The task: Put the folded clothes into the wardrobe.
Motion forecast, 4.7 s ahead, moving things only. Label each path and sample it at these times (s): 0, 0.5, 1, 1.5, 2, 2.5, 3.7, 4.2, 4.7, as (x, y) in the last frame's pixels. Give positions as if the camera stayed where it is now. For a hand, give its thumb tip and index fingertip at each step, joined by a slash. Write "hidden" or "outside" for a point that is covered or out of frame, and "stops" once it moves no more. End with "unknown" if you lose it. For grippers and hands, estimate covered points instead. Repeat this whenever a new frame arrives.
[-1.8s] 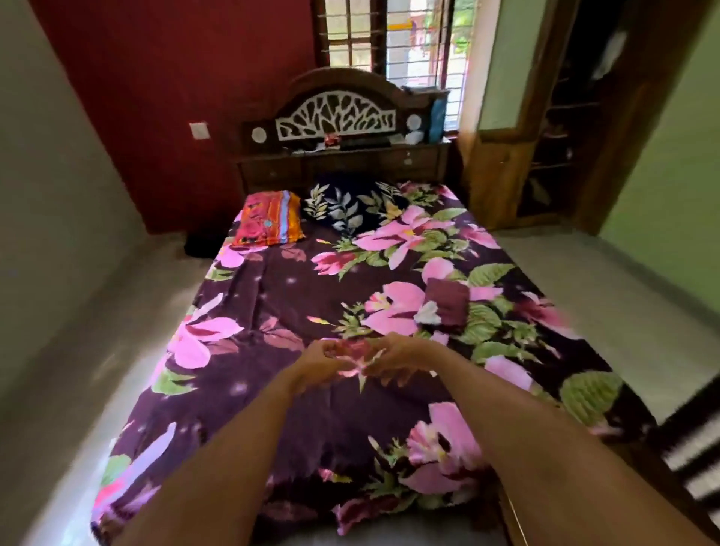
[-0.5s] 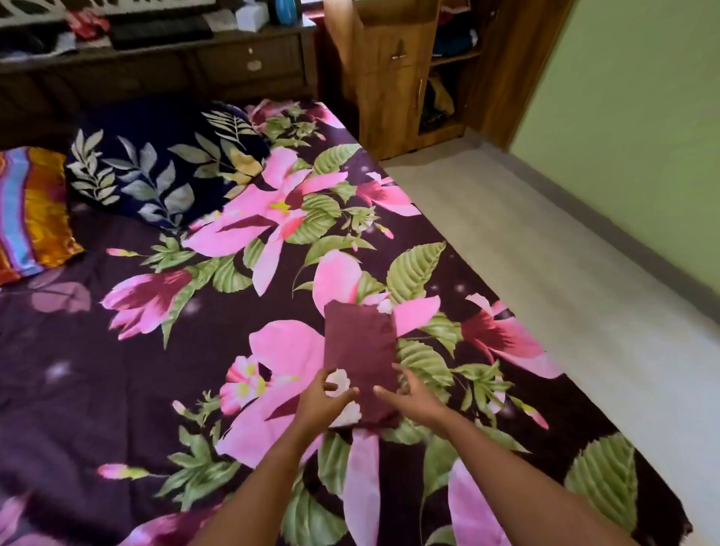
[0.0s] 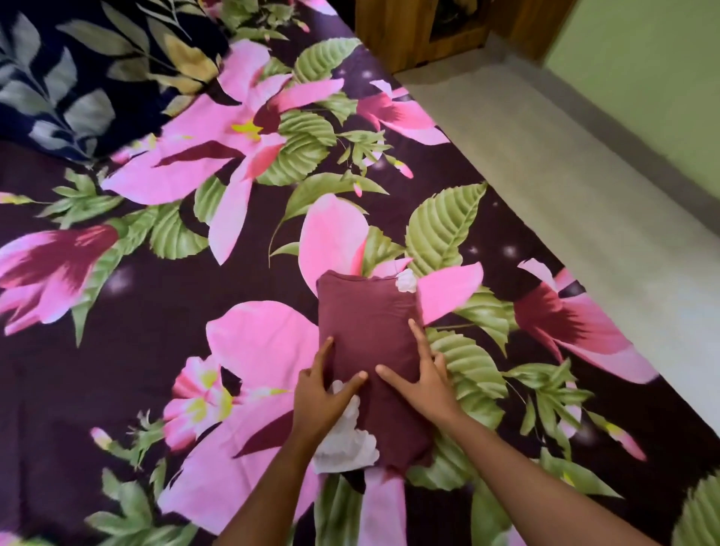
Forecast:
folded maroon garment with white patch: (369, 369) (373, 395) outside hidden hidden hidden hidden hidden outside
left hand: (369, 375)/(336, 337) (378, 398)/(350, 345) outside unknown
right hand: (377, 368)/(410, 320) (380, 390)/(391, 352) outside unknown

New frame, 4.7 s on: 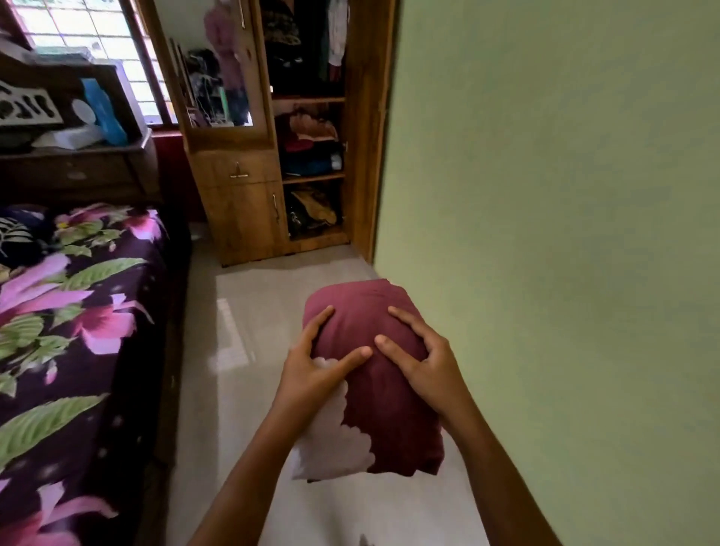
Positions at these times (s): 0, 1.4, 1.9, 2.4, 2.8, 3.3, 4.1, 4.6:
folded maroon garment with white patch: (369, 378) (297, 80) (296, 33) outside (268, 3) (268, 0) outside outside
left hand: (371, 351)/(336, 299) (297, 75)/(285, 71) (296, 19)/(285, 12) outside outside outside (296, 75)/(292, 76) (308, 99)/(306, 98)
right hand: (374, 340)/(384, 307) (300, 78)/(302, 73) (297, 19)/(298, 11) outside outside outside (303, 69)/(302, 70) (319, 92)/(321, 94)

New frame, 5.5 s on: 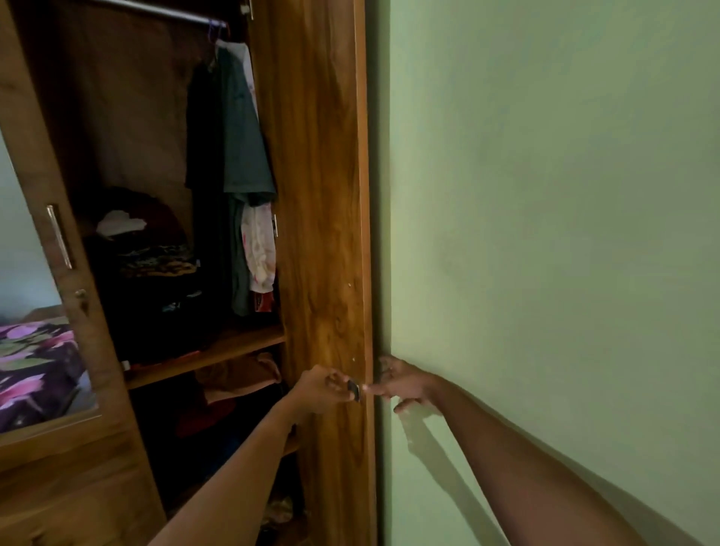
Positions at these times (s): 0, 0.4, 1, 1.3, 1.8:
wooden wardrobe door: (324, 248) (315, 264) (242, 280) (226, 267) (233, 262)
left hand: (352, 393)/(347, 381) (337, 389)/(329, 372) (208, 398)/(188, 385) (142, 385)/(121, 373) (115, 346)/(101, 341)
right hand: (360, 390)/(374, 360) (339, 377)/(340, 379) (214, 365)/(223, 355) (153, 355)/(167, 348) (124, 330)/(139, 323)

